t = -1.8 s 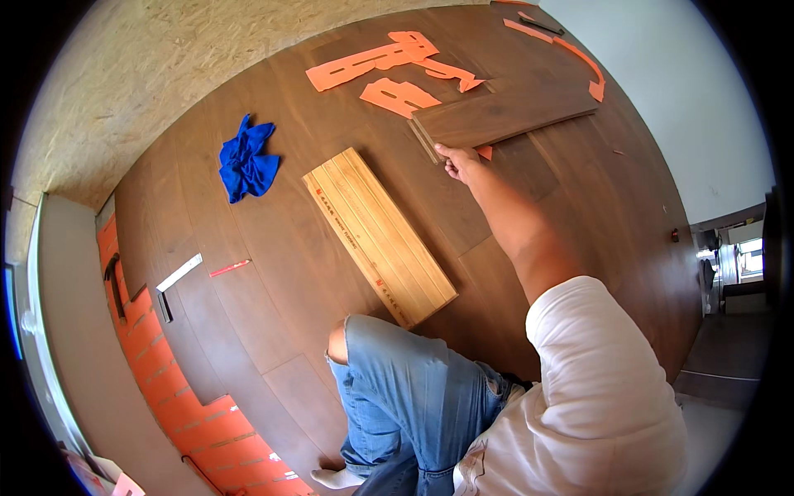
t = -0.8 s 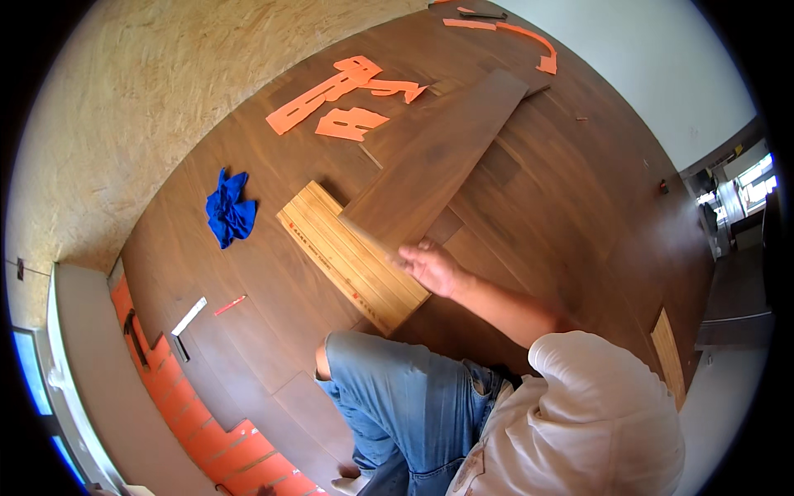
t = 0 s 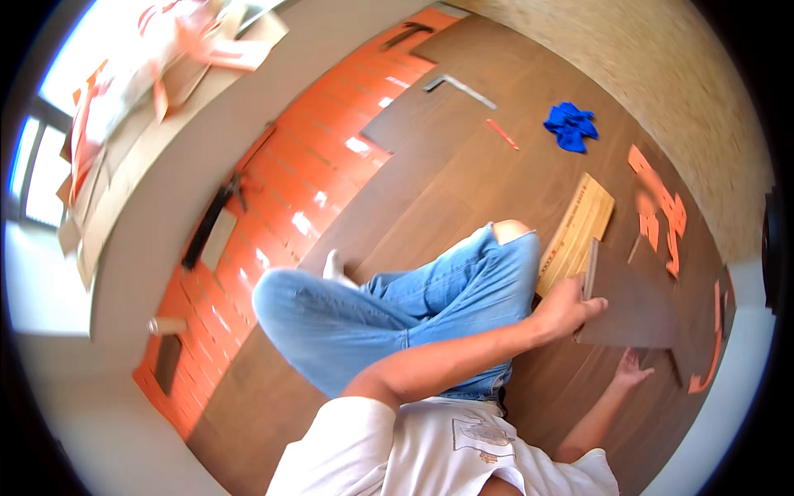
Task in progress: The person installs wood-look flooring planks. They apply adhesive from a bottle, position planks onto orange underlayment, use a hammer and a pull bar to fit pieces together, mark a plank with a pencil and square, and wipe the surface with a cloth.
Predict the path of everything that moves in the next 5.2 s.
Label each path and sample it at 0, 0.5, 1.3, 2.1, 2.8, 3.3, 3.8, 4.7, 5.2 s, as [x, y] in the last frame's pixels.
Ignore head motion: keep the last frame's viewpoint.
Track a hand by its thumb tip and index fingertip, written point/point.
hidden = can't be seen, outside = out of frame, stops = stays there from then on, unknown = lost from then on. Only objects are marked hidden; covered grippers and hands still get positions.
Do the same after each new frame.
dark wood-look flooring plank: [630, 306] [458, 269] [275, 251] [299, 243] [303, 245] [289, 260] [277, 267] [291, 258] [288, 265]
left hand: [603, 302]/[595, 294] [342, 342]/[335, 308] [183, 364]/[186, 363] [214, 348]/[219, 348] [225, 348]/[228, 347] [243, 342]/[241, 347] [250, 312]/[237, 309] stops
right hand: [656, 364]/[639, 346] [661, 233]/[650, 214] [307, 229]/[309, 241] [336, 224]/[343, 234] [333, 230]/[336, 241] [318, 193]/[314, 185] [318, 195]/[321, 191] [320, 202]/[321, 197] [326, 206]/[323, 201]

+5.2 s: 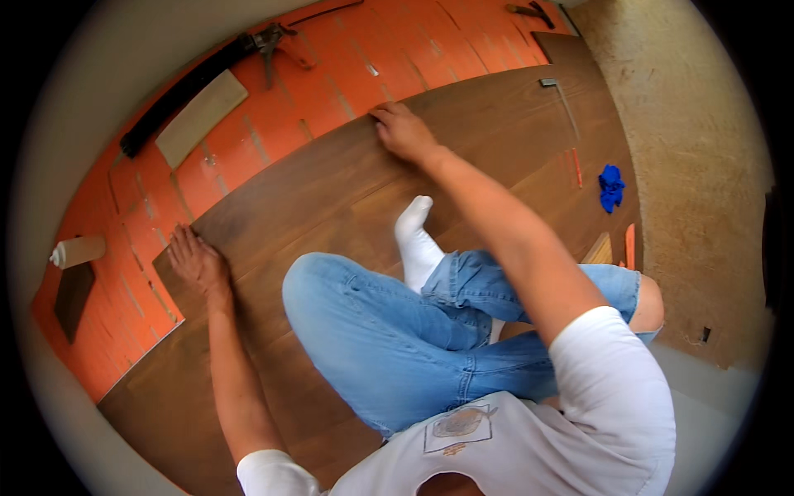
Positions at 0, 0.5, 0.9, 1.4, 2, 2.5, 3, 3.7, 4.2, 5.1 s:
dark wood-look flooring plank: [612, 360] [612, 360] [612, 360] [612, 360] [616, 363] [608, 370] [612, 387] [627, 385] [602, 385] [655, 242]
left hand: [201, 239]/[187, 226] [231, 259]/[214, 242] [319, 256]/[301, 230] [492, 228]/[493, 200] [506, 176]/[505, 161] [517, 142]/[512, 129] [598, 335]/[599, 328] [591, 369]/[584, 359] [603, 397]/[596, 388] [473, 236]/[447, 196]
right hand: [383, 126]/[381, 116] [574, 182]/[576, 183] [573, 268]/[572, 261] [579, 324]/[574, 322] [582, 331]/[574, 324] [565, 351]/[557, 341] [562, 377]/[556, 369] [566, 394]/[553, 374] [584, 398]/[579, 388] [676, 220]/[664, 204]

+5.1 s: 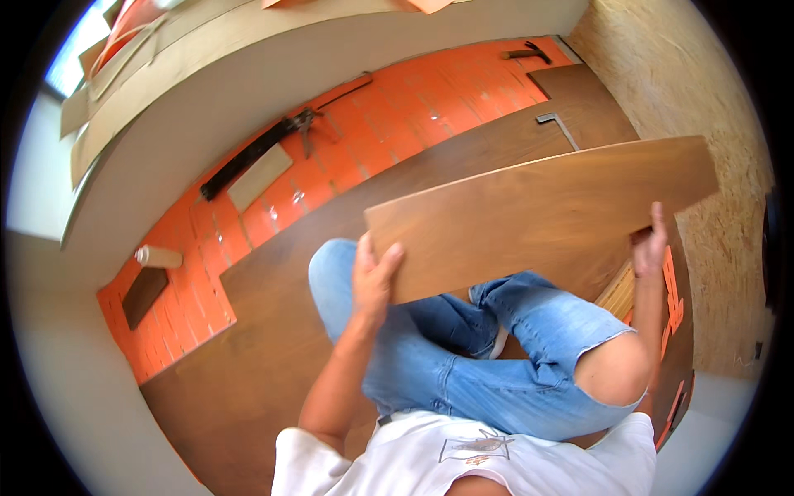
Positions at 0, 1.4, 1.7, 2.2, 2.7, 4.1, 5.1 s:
dark wood-look flooring plank: [552, 217] [485, 188] [479, 193] [472, 188] [465, 195] stops
white glue bottle: [159, 257] [159, 257] [159, 257] [159, 257] [159, 257] [353, 137] [382, 88]
left hand: [399, 246]/[391, 224] [384, 209]/[376, 212] [392, 205]/[379, 207] [390, 203]/[387, 216] [258, 320]/[246, 322] [263, 331]/[254, 329] [255, 342]/[244, 340]
right hand: [659, 204]/[646, 193] [553, 197]/[544, 198] [553, 197]/[543, 210] [526, 175]/[537, 187] [357, 159]/[366, 158] [372, 141]/[382, 134] [397, 92]/[398, 77]

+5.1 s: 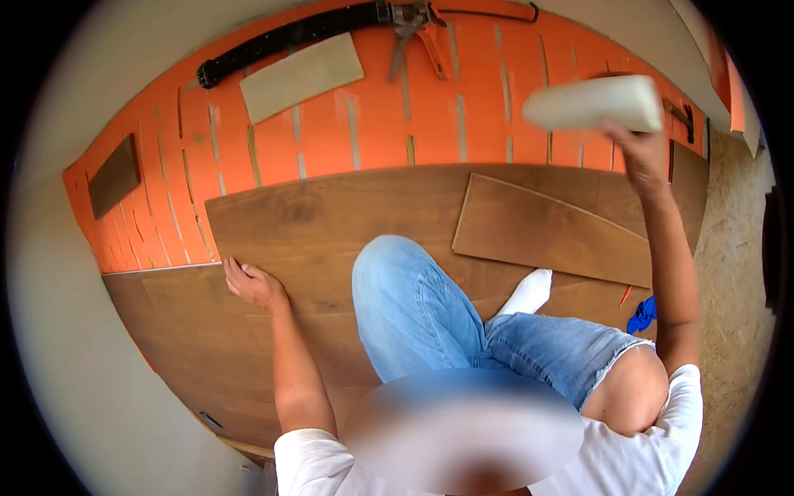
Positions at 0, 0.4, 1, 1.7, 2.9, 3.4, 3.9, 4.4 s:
white glue bottle: [595, 104] [517, 64] [397, 111] [383, 120] [571, 130] [624, 152] [581, 143] [635, 149]
left hand: [245, 270]/[232, 261] [246, 267]/[232, 258] [248, 266]/[235, 258] [249, 264]/[236, 256] [243, 264]/[232, 254] [234, 265]/[222, 258] stops
right hand: [603, 122]/[608, 88] [521, 84]/[527, 48] [398, 105]/[403, 81] [379, 113]/[387, 96] [579, 115]/[583, 111] [627, 143]/[630, 136] [582, 134]/[590, 117] [634, 136]/[635, 130]

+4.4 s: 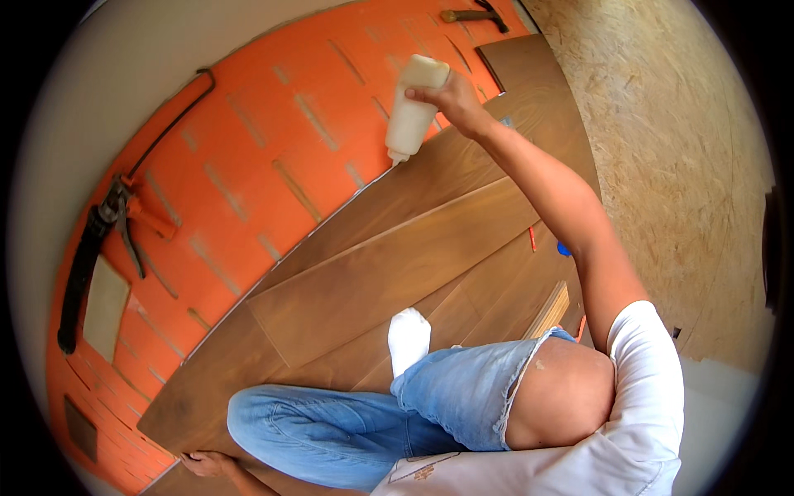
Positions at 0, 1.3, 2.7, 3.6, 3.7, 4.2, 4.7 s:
dark wood-look flooring plank: [403, 264] [403, 264] [403, 264] [403, 264] [403, 264] [403, 264] [443, 235]
white glue bottle: [416, 108] [506, 64] [520, 69] [543, 128] [536, 127] [541, 120] [552, 120]
left hand: [188, 453]/[179, 453] [198, 443]/[201, 445] [200, 438]/[204, 448] [187, 432]/[188, 433] [183, 428]/[181, 429] [241, 354]/[230, 346] [246, 334]/[238, 332]
right hand: [410, 92]/[412, 82] [502, 52]/[512, 44] [520, 68]/[534, 65] [528, 136]/[520, 128] [525, 135]/[519, 128] [520, 130]/[515, 123] [527, 215]/[517, 222]

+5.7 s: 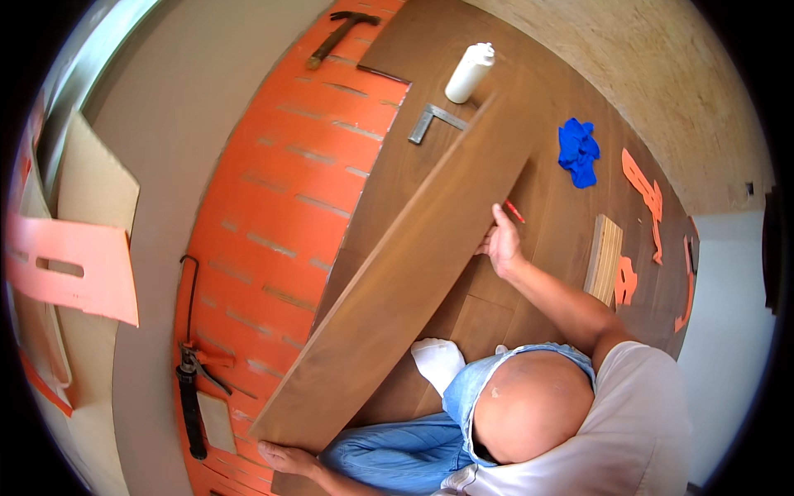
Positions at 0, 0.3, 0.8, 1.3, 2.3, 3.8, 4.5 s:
dark wood-look flooring plank: [409, 270] [408, 271] [415, 267] [355, 249] [315, 224] [304, 261] [312, 274]
left hand: [261, 447]/[266, 437] [264, 448]/[270, 440] [264, 442]/[267, 434] [257, 452]/[263, 445] [230, 423]/[236, 420] [253, 393]/[258, 403] [266, 402]/[265, 398]
right hand: [494, 205]/[476, 215] [478, 216]/[486, 213] [491, 212]/[489, 212] [411, 196]/[413, 207] [364, 160]/[372, 177] [295, 172]/[291, 164] [304, 186]/[308, 182]

